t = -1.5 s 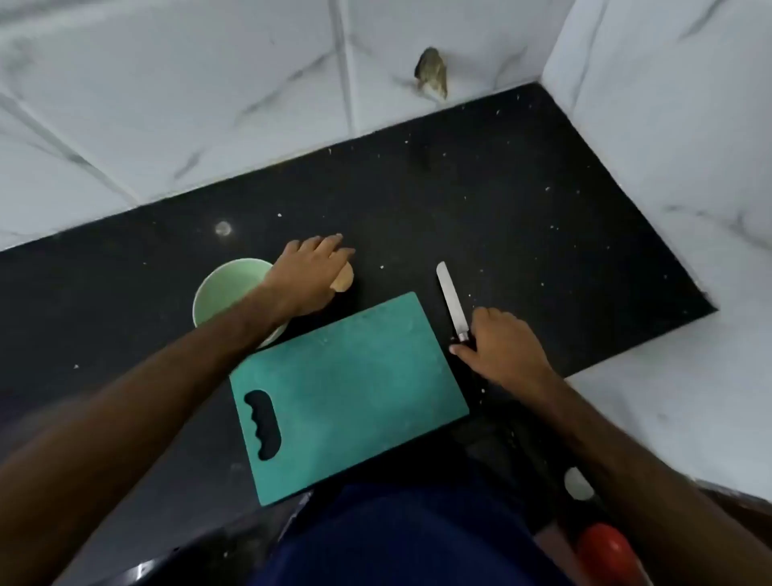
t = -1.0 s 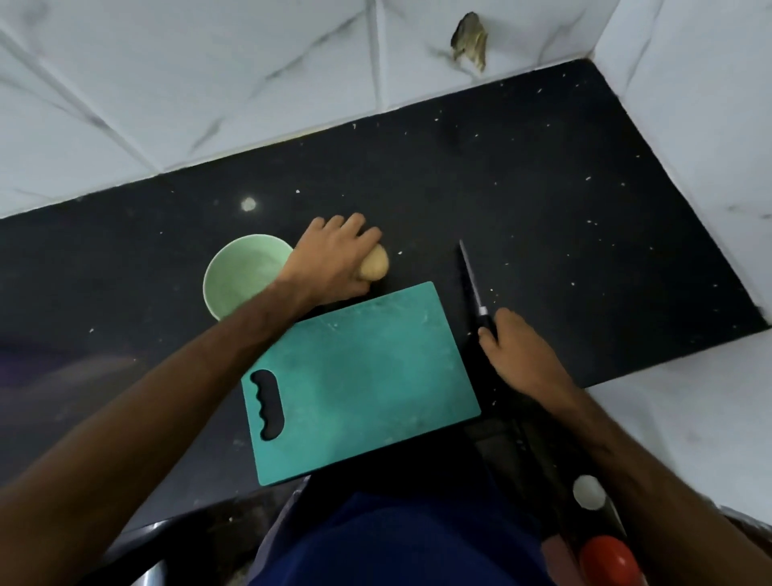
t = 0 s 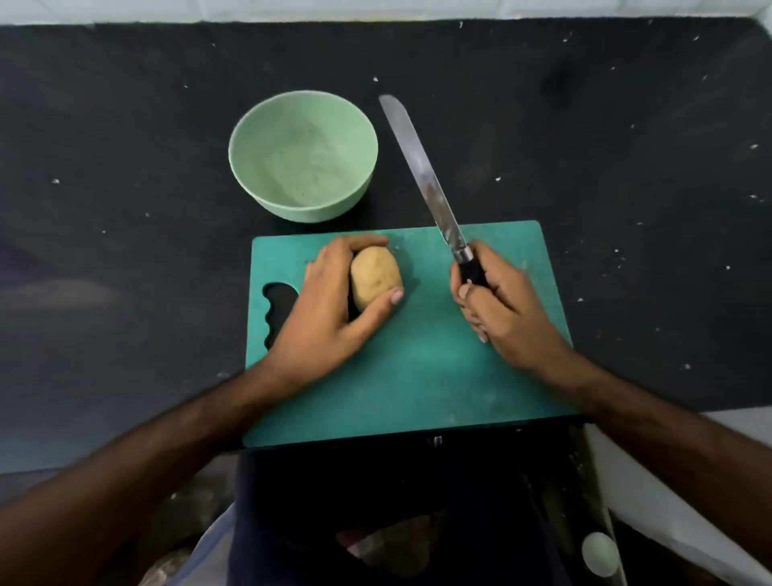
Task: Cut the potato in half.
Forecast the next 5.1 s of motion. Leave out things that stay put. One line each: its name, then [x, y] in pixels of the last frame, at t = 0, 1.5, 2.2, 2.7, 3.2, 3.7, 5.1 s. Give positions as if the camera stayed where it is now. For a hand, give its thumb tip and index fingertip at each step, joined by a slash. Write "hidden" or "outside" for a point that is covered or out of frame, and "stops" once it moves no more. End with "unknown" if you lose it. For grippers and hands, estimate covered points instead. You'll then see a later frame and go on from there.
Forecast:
kitchen knife with black handle: [437, 203] [467, 266] [459, 332] [448, 332] [453, 338] [448, 340] [447, 330]
yellow-brown potato: [375, 279] [383, 301] [403, 336] [403, 335] [408, 327] [410, 334] [412, 321]
left hand: [397, 289]/[381, 247] [388, 323]/[374, 268] [393, 358]/[414, 301] [404, 361]/[415, 306] [414, 358]/[410, 301] [414, 360]/[411, 312] [420, 345]/[404, 301]
right hand: [463, 287]/[457, 291] [498, 294]/[496, 315] [502, 345]/[525, 362] [476, 339]/[500, 360] [460, 350]/[496, 350] [458, 348]/[503, 353] [457, 343]/[496, 329]

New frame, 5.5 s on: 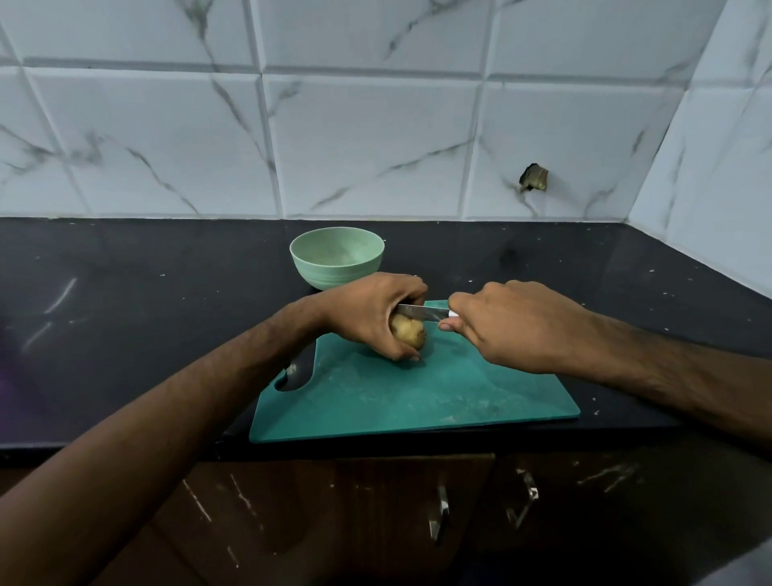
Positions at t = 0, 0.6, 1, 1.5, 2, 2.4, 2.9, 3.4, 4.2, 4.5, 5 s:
kitchen knife with black handle: [432, 314] [434, 322] [435, 349] [434, 342] [426, 348] [415, 351] [501, 296] [522, 245] stops
yellow-brown potato: [407, 331] [407, 332] [399, 328] [398, 338] [395, 337] [369, 318] [379, 324] [391, 326] [407, 320] [414, 318] [414, 318]
potato half: hidden hidden hidden hidden hidden hidden hidden hidden [446, 348] [479, 328] [492, 315]
left hand: [417, 356]/[401, 309] [416, 354]/[406, 320] [414, 356]/[405, 322] [418, 326]/[414, 328] [402, 290]/[402, 316] [364, 265]/[381, 293] [391, 288]/[397, 298] [396, 302]/[407, 295] [438, 362]/[444, 321] [477, 340]/[472, 303] [444, 330]/[436, 284]
right hand: [439, 314]/[471, 320] [438, 320]/[470, 323] [433, 359]/[456, 357] [429, 346]/[459, 351] [426, 352]/[454, 361] [426, 358]/[453, 369] [530, 302]/[569, 323] [527, 267]/[522, 296] stops

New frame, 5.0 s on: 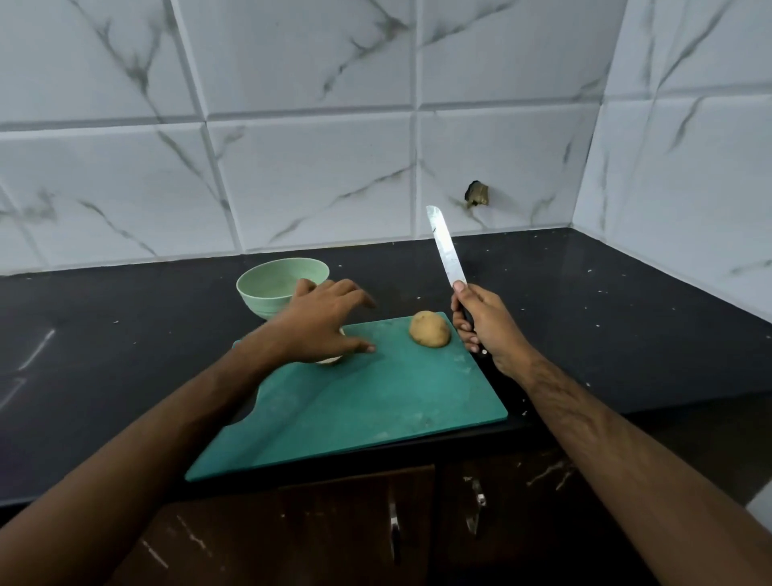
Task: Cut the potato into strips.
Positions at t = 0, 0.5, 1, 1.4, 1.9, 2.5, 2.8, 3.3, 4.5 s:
kitchen knife with black handle: [451, 262] [448, 261] [446, 267] [390, 332] [370, 363] [367, 365] [370, 365] [388, 393] [409, 389]
yellow-brown potato: [328, 352] [323, 345] [320, 376] [327, 384] [325, 387] [322, 385] [325, 384] [331, 386] [338, 388]
left hand: [378, 349]/[374, 305] [338, 343]/[331, 341] [324, 363]/[341, 350] [343, 385]/[348, 355] [346, 386]/[344, 356] [345, 386]/[350, 340] [344, 384]/[354, 336] [344, 385]/[356, 344] [349, 386]/[367, 341]
right hand: [455, 283]/[454, 308] [454, 284]/[451, 309] [455, 291]/[449, 312] [407, 341]/[419, 372] [380, 372]/[409, 393] [375, 377]/[402, 388] [373, 377]/[408, 393] [398, 411]/[429, 429] [422, 400]/[457, 414]

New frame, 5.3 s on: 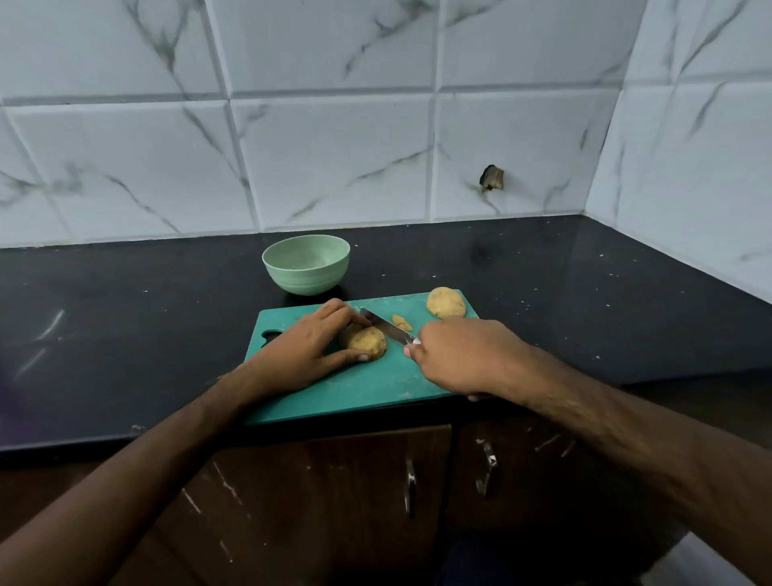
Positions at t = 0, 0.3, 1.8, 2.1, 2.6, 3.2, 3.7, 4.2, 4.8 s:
kitchen knife with black handle: [396, 332] [387, 329] [435, 352] [407, 330] [388, 331] [380, 335] [416, 361] [409, 348] [383, 336]
left hand: [370, 353]/[369, 324] [370, 353]/[368, 327] [369, 354]/[369, 327] [369, 356]/[361, 331] stops
right hand: [402, 341]/[433, 361] [397, 341]/[423, 360] [450, 357]/[487, 382] [419, 340]/[445, 362] [400, 339]/[430, 355] [383, 345]/[412, 363] [428, 372]/[454, 386] [420, 355]/[445, 377] [393, 346]/[422, 358]

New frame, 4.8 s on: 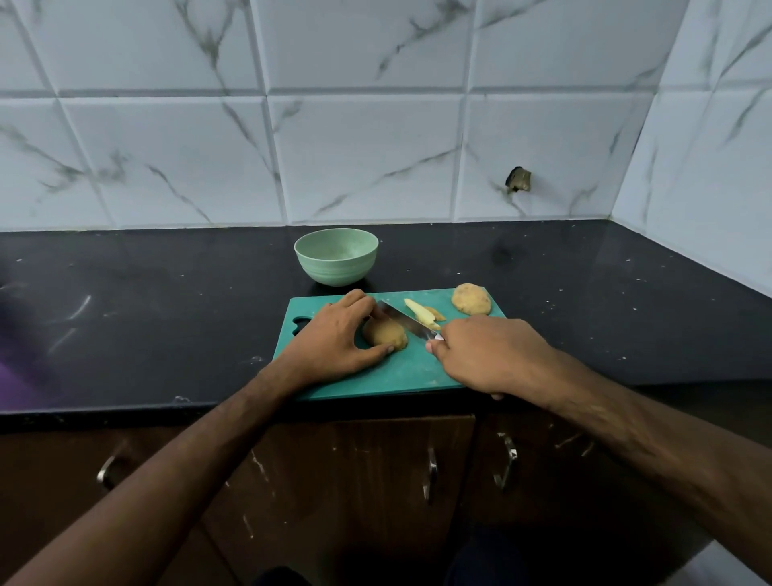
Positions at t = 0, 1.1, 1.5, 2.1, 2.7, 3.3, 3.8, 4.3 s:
kitchen knife with black handle: [414, 325] [435, 366] [463, 330] [417, 323] [401, 321] [434, 367] [436, 321] [409, 328]
right hand: [423, 334]/[450, 349] [441, 387]/[470, 407] [474, 342]/[500, 364] [429, 330]/[454, 348] [425, 328]/[448, 344] [441, 388]/[470, 409] [448, 331]/[473, 355] [420, 335]/[449, 350]

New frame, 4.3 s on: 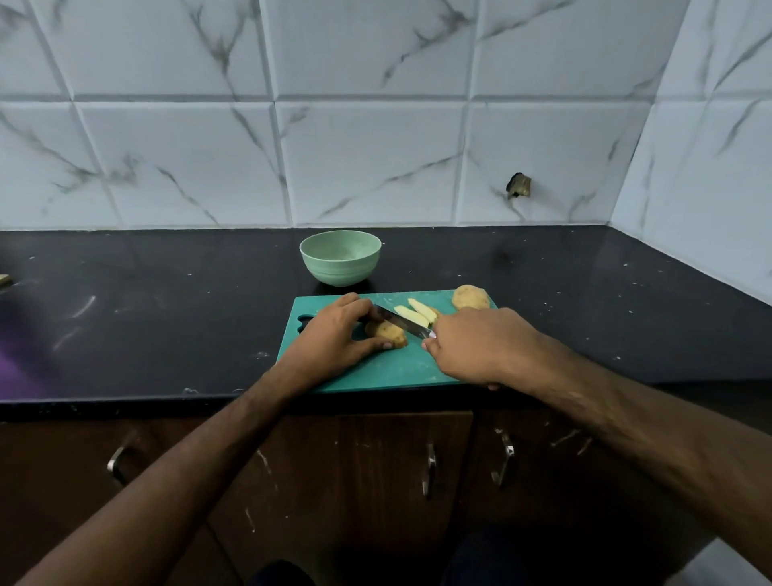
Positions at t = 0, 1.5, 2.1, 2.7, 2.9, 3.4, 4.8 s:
kitchen knife with black handle: [410, 325] [433, 360] [415, 327] [399, 326] [395, 327] [425, 354] [396, 329]
right hand: [420, 332]/[448, 346] [442, 376]/[470, 395] [425, 332]/[452, 349] [409, 332]/[436, 348] [402, 341]/[426, 353] [432, 367]/[457, 384] [411, 338]/[430, 350]

